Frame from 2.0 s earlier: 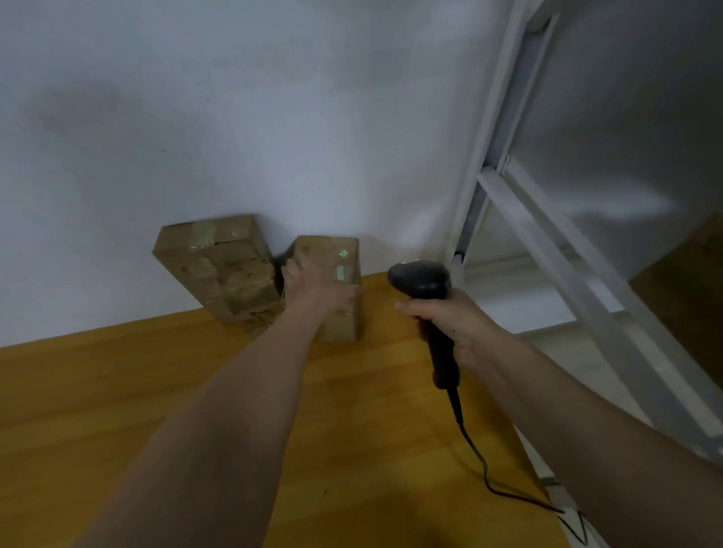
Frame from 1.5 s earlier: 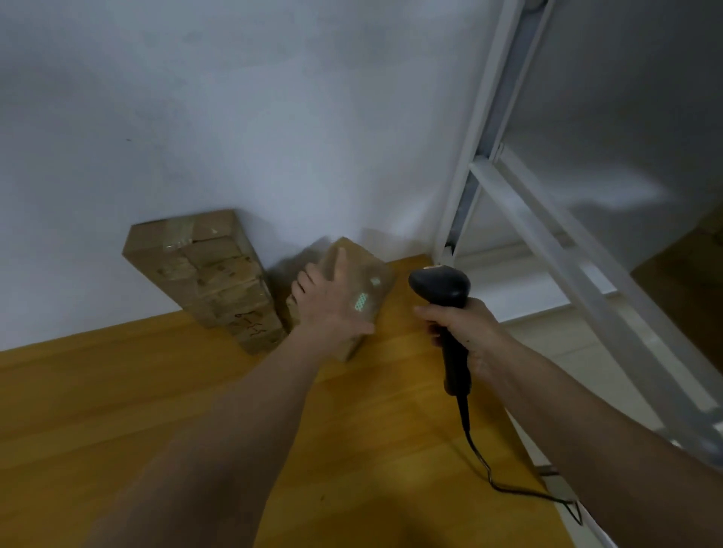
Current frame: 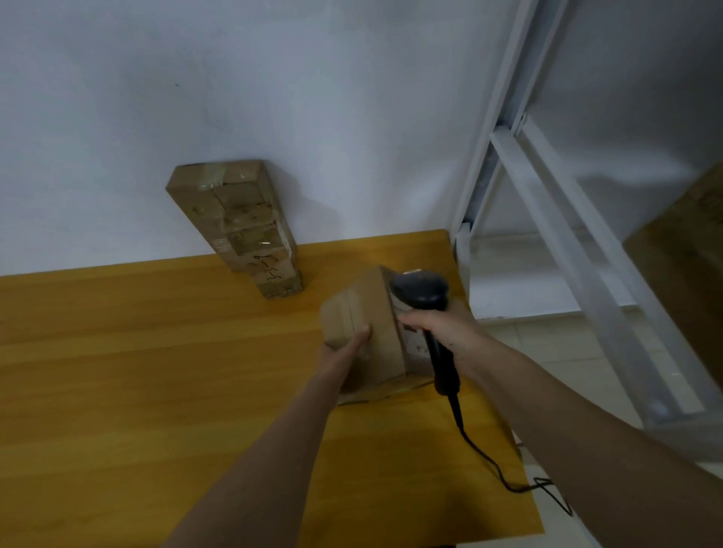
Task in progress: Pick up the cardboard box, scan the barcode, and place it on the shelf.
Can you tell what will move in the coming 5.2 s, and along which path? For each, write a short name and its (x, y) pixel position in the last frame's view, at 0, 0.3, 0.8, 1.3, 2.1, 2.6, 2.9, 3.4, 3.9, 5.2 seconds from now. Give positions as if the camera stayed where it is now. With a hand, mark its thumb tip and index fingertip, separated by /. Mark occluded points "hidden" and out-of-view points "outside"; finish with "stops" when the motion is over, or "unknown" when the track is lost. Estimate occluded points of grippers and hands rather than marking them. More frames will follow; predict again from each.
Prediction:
black corded barcode scanner: (430, 318) (416, 330) (414, 333) (416, 344) (440, 353) (461, 399) (461, 397) (457, 342) (439, 343) outside
chunky cardboard box with handwritten label: (376, 333) (366, 338) (357, 355) (361, 356) (382, 342) (378, 339) (379, 339) (379, 340) (378, 312) outside
left hand: (370, 325)/(340, 337) (375, 309)/(338, 318) (362, 382)/(316, 340) (329, 318)/(315, 309) (344, 310)/(339, 280) (342, 306)/(336, 280) (343, 304)/(336, 280) (343, 306)/(343, 279) (414, 348)/(331, 305) outside
right hand: (394, 316)/(402, 311) (380, 329)/(386, 322) (378, 330)/(388, 331) (380, 347)/(387, 342) (411, 353)/(411, 349) (428, 397)/(434, 404) (427, 399)/(432, 403) (422, 326)/(431, 327) (406, 325)/(416, 326) outside

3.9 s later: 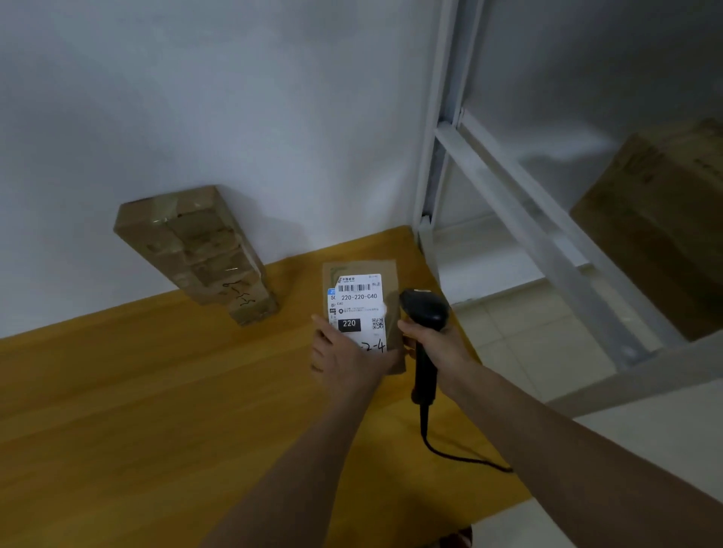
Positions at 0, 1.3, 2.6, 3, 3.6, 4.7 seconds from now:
black corded barcode scanner: (426, 334) outside outside outside outside outside
chunky cardboard box with handwritten label: (361, 316) outside outside outside outside outside
left hand: (403, 344)/(313, 319) outside outside outside outside outside
right hand: (392, 324)/(401, 323) outside outside outside outside outside

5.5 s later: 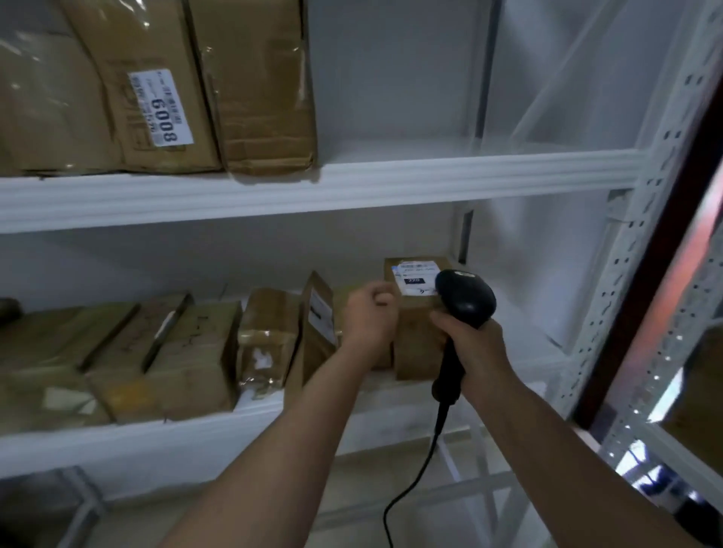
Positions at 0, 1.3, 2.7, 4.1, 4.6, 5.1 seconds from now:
black corded barcode scanner: (460, 327) hidden outside outside outside outside

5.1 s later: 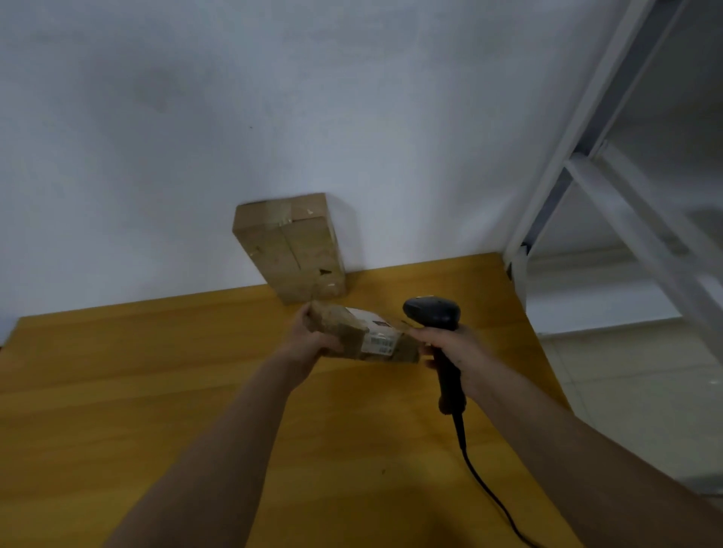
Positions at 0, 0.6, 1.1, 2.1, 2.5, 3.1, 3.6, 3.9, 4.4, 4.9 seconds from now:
black corded barcode scanner: (441, 342) (433, 376) (441, 356) (490, 335) (489, 353) (494, 390) outside outside hidden hidden
small narrow taped cardboard box: (363, 334) (369, 372) (377, 329) (373, 263) (371, 254) (413, 303) (543, 482) outside hidden hidden
left hand: (347, 356)/(329, 313) (345, 383)/(337, 389) (413, 398)/(413, 390) (331, 301)/(315, 253) (339, 299)/(309, 244) (382, 337)/(361, 285) (555, 509)/(551, 430) outside unknown
right hand: (407, 334)/(412, 335) (397, 366)/(406, 366) (400, 366)/(409, 347) (448, 329)/(460, 340) (443, 347)/(448, 358) (448, 374)/(451, 375) outside outside unknown

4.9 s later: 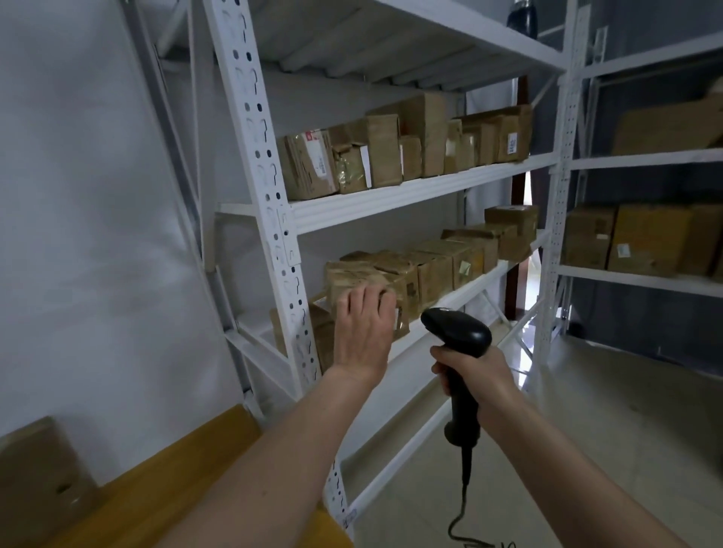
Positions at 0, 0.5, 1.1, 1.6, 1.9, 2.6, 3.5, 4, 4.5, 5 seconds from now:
black corded barcode scanner: (459, 365) (422, 325) (413, 327) (339, 379) (261, 430) (82, 465) (87, 435) (101, 455) (129, 503) (150, 483)
small narrow taped cardboard box: (363, 296) (338, 288) (357, 294) stops
flat rectangular cardboard box: (38, 484) (38, 484) (38, 484) (38, 484) (38, 484) (38, 484) (27, 493) (50, 538) outside outside
left hand: (375, 339)/(386, 303) (364, 299)/(366, 276) (378, 307)/(379, 278) (289, 398)/(286, 376) (232, 521)/(208, 536) (17, 533)/(6, 523) (15, 471)/(2, 441) (17, 527)/(17, 501) outside outside
right hand: (431, 354)/(436, 353) (400, 320)/(403, 318) (393, 325)/(393, 323) (315, 385)/(316, 386) (228, 440)/(236, 441) (47, 481)/(54, 479) (58, 445)/(63, 446) (71, 466)/(77, 467) (101, 519)/(107, 513) (129, 497)/(136, 490)

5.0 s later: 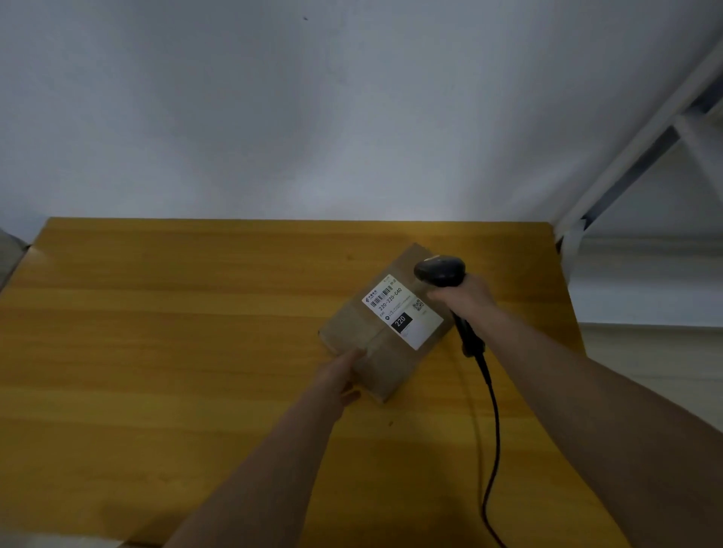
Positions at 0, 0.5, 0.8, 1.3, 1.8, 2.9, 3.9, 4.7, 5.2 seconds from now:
black corded barcode scanner: (454, 297) (464, 288) (467, 295) (470, 291) (472, 313) hidden hidden hidden hidden
flat rectangular cardboard box: (390, 322) (407, 310) (396, 314) (378, 265) (371, 206) outside hidden hidden hidden
left hand: (367, 353)/(354, 362) (384, 338)/(358, 350) (392, 334)/(370, 339) (338, 299)/(313, 282) (310, 255)/(281, 222) outside unknown
right hand: (428, 296)/(435, 289) (436, 285)/(453, 280) (441, 290)/(450, 289) (434, 282)/(451, 261) (423, 297)/(429, 324) unknown

